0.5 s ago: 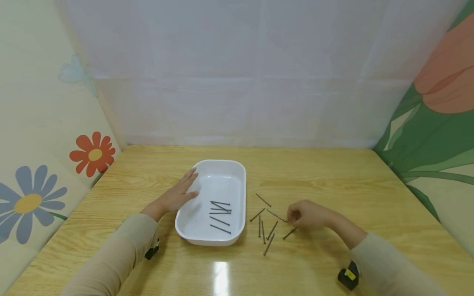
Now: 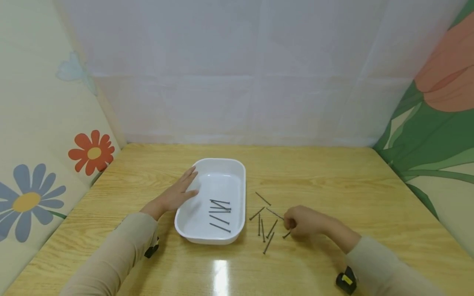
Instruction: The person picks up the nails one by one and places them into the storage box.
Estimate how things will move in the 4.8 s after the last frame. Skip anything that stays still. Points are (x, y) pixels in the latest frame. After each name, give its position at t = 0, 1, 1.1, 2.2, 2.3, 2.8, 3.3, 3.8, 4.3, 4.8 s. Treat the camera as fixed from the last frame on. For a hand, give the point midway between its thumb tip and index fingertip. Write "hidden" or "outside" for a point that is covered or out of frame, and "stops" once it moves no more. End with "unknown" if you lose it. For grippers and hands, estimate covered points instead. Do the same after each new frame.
long dark metal nail: (287, 234) (278, 215) (273, 210) (247, 196) (243, 195) (233, 189) (225, 188) (221, 188) (215, 191) (214, 196)
right hand: (296, 233) (281, 220) (279, 218) (251, 200) (248, 199) (237, 195) (230, 193) (225, 193) (220, 194) (221, 199)

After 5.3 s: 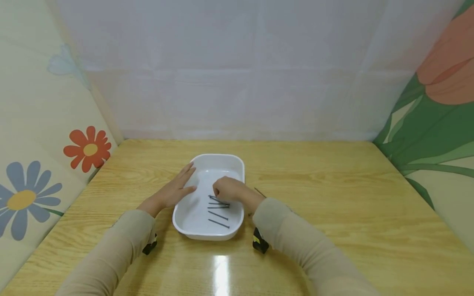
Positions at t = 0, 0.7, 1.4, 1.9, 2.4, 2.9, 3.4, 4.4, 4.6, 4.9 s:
right hand: (221, 199) (222, 200) (216, 193) (218, 179) (230, 180) (238, 184) (249, 191) (271, 204) (274, 206) (278, 210)

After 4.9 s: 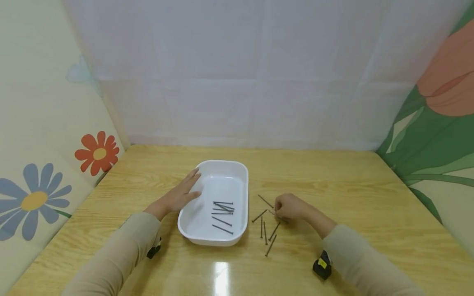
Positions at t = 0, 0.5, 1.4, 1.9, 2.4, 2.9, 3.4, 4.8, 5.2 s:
long dark metal nail: (274, 214) (273, 211) (267, 202) (261, 197) (254, 192) (247, 192) (241, 192) (222, 198) (217, 201)
right hand: (281, 215) (280, 214) (271, 207) (267, 202) (260, 197) (252, 197) (246, 196) (226, 202) (222, 206)

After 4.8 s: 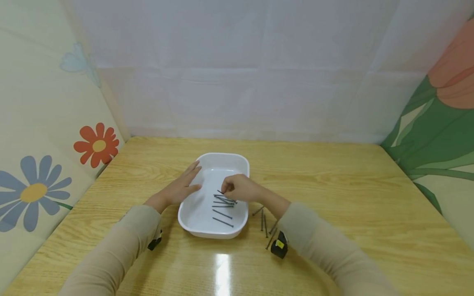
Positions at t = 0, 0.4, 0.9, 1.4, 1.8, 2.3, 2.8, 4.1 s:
right hand: (227, 196) (222, 200) (222, 207) (226, 209) (224, 209) (224, 210) (219, 204) (250, 189)

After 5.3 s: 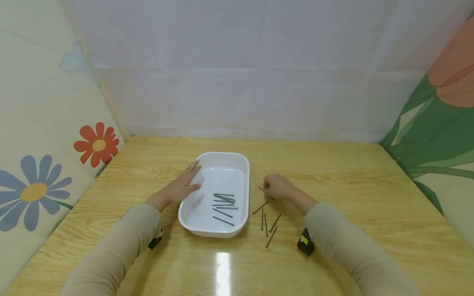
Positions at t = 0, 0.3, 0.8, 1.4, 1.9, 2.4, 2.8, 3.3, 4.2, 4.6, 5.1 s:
long dark metal nail: (263, 189) (263, 189) (261, 186) (258, 178) (255, 177) (244, 172) (237, 171) (229, 176) (218, 187) (221, 191) (222, 192)
right hand: (269, 192) (272, 193) (270, 192) (264, 183) (259, 179) (249, 176) (241, 175) (233, 178) (224, 189) stops

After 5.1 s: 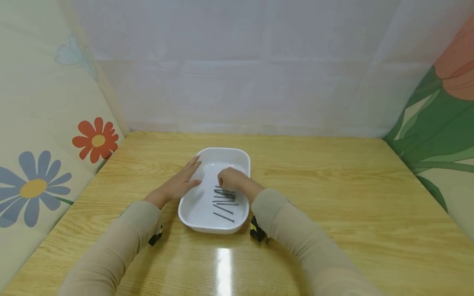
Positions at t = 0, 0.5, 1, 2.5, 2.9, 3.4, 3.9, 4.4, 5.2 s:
long dark metal nail: (276, 219) (276, 219) (276, 219) (276, 219) (276, 219) (276, 219) (276, 219) (273, 222) (271, 207)
right hand: (227, 188) (227, 187) (225, 180) (247, 181) (262, 188) (274, 203) (279, 215) (284, 220) (277, 212)

